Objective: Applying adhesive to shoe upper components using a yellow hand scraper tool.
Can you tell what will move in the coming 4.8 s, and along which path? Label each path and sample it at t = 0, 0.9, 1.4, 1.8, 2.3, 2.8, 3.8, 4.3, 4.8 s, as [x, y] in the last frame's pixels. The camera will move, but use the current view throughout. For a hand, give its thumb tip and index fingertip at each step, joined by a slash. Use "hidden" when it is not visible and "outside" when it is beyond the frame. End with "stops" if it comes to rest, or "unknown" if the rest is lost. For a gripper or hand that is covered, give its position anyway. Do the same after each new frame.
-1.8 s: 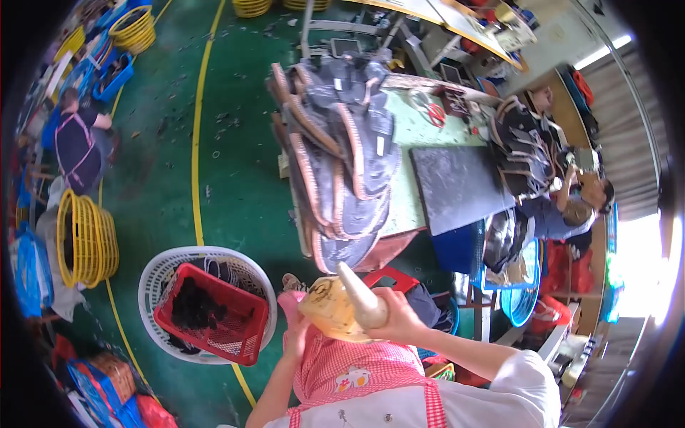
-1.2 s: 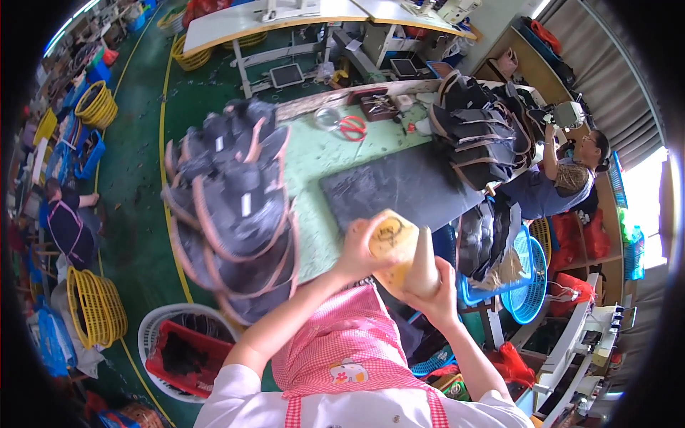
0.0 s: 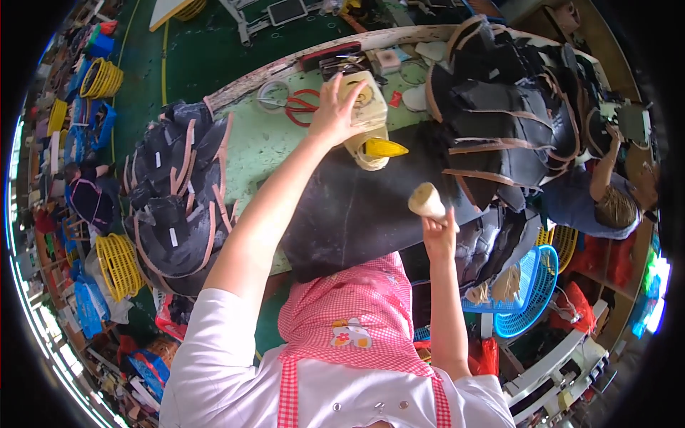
cream cone-shaped mallet: [430, 204] [410, 157] stops
dark gray shoe upper with pink trim: hidden [491, 157] [467, 179] [486, 197] [472, 188] [511, 231] [301, 218] stops
black curved shoe upper with white label: hidden [486, 103] [486, 103] [486, 103] [463, 138] [461, 93] stops
left hand: [362, 128]/[366, 82] [471, 167]/[489, 177] [463, 174]/[481, 175] [451, 189]/[461, 197] [459, 107]/[441, 98] [471, 81]/[450, 51] [303, 212]/[263, 186] [300, 215]/[269, 195] [302, 210]/[291, 203]
right hand: [452, 208]/[438, 203] [510, 146]/[515, 112] [508, 193]/[514, 164] [492, 174]/[500, 133] [493, 197]/[502, 167] [524, 256]/[524, 206] [408, 150]/[409, 145] [387, 152]/[387, 143] [387, 150]/[387, 141]

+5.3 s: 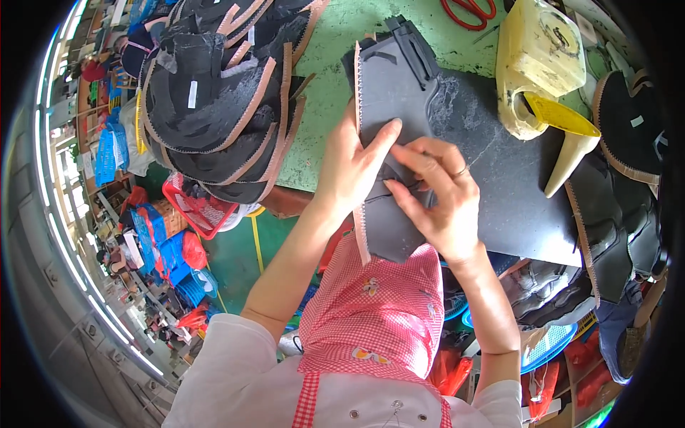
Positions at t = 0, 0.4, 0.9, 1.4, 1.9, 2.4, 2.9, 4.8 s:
yellow glue scraper brush: [560, 114] [560, 114] [560, 114] [560, 114] [560, 114] [560, 114] [558, 122] [410, 180]
dark gray shoe upper with pink trim: [394, 144] [374, 179] [312, 239] [309, 264] [364, 145] [340, 140] [355, 138] [355, 129]
left hand: [398, 124]/[389, 103] [385, 171]/[376, 144] [320, 223]/[314, 190] [318, 268]/[326, 226] [366, 125]/[358, 98] [344, 139]/[331, 114] [333, 128]/[348, 108] [358, 93]/[334, 59]
right hand: [395, 187]/[404, 161] [388, 217]/[389, 210] [386, 264]/[380, 267] [375, 193]/[374, 188] [394, 221]/[391, 214] [475, 180]/[477, 178] [559, 127]/[566, 119] [424, 178]/[419, 168]

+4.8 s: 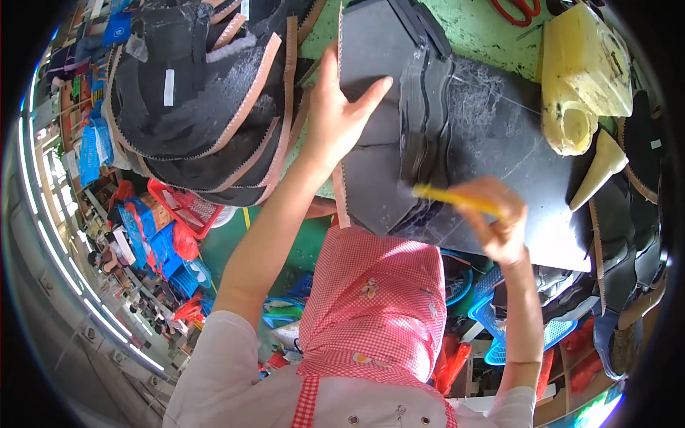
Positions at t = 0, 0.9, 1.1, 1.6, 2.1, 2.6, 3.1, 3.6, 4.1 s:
yellow glue scraper brush: [455, 198] [392, 215] [427, 155] [473, 155] [543, 163] [603, 182] [546, 158] [551, 154] [502, 189]
dark gray shoe upper with pink trim: [377, 123] [390, 113] [394, 107] [358, 102] outside outside stops
dark gray shoe upper with pink trim: [430, 123] [430, 123] [430, 123] [430, 123] [430, 123] [417, 126] [441, 136] [437, 138] [432, 141]
left hand: [389, 82]/[359, 38] [351, 70]/[368, 67] [357, 69]/[376, 64] [312, 84]/[346, 64] unknown
right hand: [466, 193]/[461, 181] [418, 191]/[394, 174] [435, 179]/[415, 160] [462, 159]/[458, 148] [533, 173]/[534, 158] [603, 189]/[600, 187] [532, 154]/[536, 144] [536, 152]/[538, 145] [496, 197]/[495, 183]

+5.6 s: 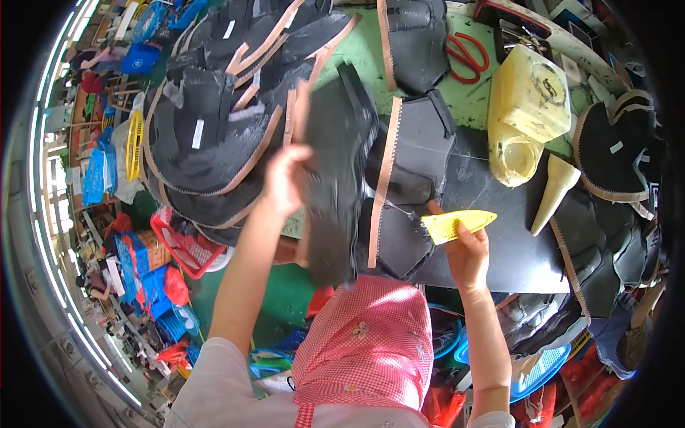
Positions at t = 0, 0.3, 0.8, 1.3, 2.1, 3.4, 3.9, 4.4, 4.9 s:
yellow glue scraper brush: [457, 224] [537, 192] [487, 153] [479, 164] [452, 255] [465, 208] [547, 187] [425, 234] [547, 166]
dark gray shoe upper with pink trim: [334, 177] [384, 44] [394, 98] stops
dark gray shoe upper with pink trim: [409, 182] [409, 182] [415, 180] [413, 181] [409, 188] [410, 223] [418, 193] [417, 187] [348, 39]
left hand: [310, 137]/[341, 125] outside [403, 191]/[407, 138] [404, 188]/[409, 135] [405, 182]/[407, 135] [390, 193]/[389, 191] [394, 162]/[393, 163] [392, 161]/[388, 162] outside
right hand: [466, 225]/[458, 211] [524, 199]/[527, 192] [475, 175]/[478, 160] [475, 177]/[478, 170] [455, 253]/[449, 239] [469, 213]/[461, 215] [542, 188]/[538, 185] [437, 246]/[428, 228] [538, 190]/[535, 201]

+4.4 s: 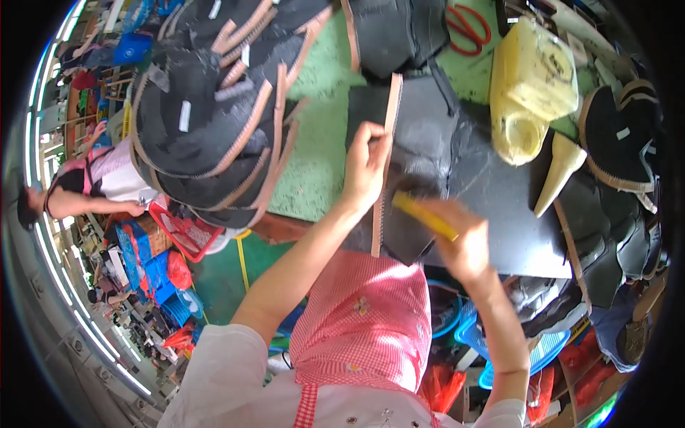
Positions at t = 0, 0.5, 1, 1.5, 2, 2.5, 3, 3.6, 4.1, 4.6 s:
yellow glue scraper brush: [425, 216] [554, 149] [557, 154] [557, 154] [557, 154] [545, 155] [553, 181] [446, 146] [422, 207] [430, 243]
dark gray shoe upper with pink trim: [417, 166] [342, 15] [363, 18] stops
dark gray shoe upper with pink trim: hidden hidden [575, 256] [581, 261] [369, 193] [369, 179] [334, 179] [369, 176] stops
dark gray shoe upper with pink trim: hidden hidden hidden hidden [427, 227] [421, 186] hidden hidden hidden hidden
left hand: [391, 139]/[386, 140] outside [488, 248]/[500, 257] [552, 284]/[558, 249] [388, 206]/[372, 156] [381, 163]/[344, 129] [337, 164]/[339, 136] [380, 152]/[350, 97] [380, 151]/[354, 104] [381, 151]/[357, 106]
right hand: [438, 227]/[429, 209] [543, 173]/[540, 184] [592, 263]/[603, 249] [588, 275]/[608, 265] [523, 263]/[517, 250] [551, 156]/[550, 150] [569, 183]/[560, 175] [445, 140]/[449, 135] [421, 200]/[418, 186] [423, 254]/[415, 236]

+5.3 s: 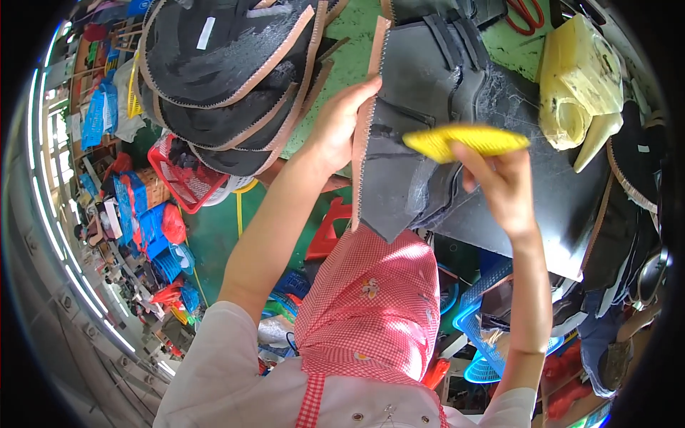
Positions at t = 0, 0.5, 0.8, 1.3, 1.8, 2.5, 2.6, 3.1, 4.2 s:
yellow glue scraper brush: [464, 141] [411, 200] [485, 180] [599, 158] [530, 100] [481, 183] [480, 214] [500, 100] [594, 155]
dark gray shoe upper with pink trim: [407, 128] [407, 119] [382, 69] [382, 6] stops
dark gray shoe upper with pink trim: [466, 102] [466, 102] [466, 102] [466, 102] [448, 106] [437, 116] [438, 118] [439, 128] outside
left hand: [374, 77]/[391, 82] [368, 78]/[388, 79] [327, 3]/[360, 6] [421, 98]/[421, 37] [422, 126]/[421, 58] [422, 121]/[416, 61] [422, 121]/[416, 61] [399, 83]/[397, 77] outside
right hand: [480, 133]/[475, 125] [434, 199]/[423, 179] [479, 181]/[477, 167] [584, 153]/[579, 154] [513, 107]/[519, 107] [479, 188]/[476, 176] [480, 211]/[478, 200] [487, 112]/[487, 106] [579, 152]/[581, 142]

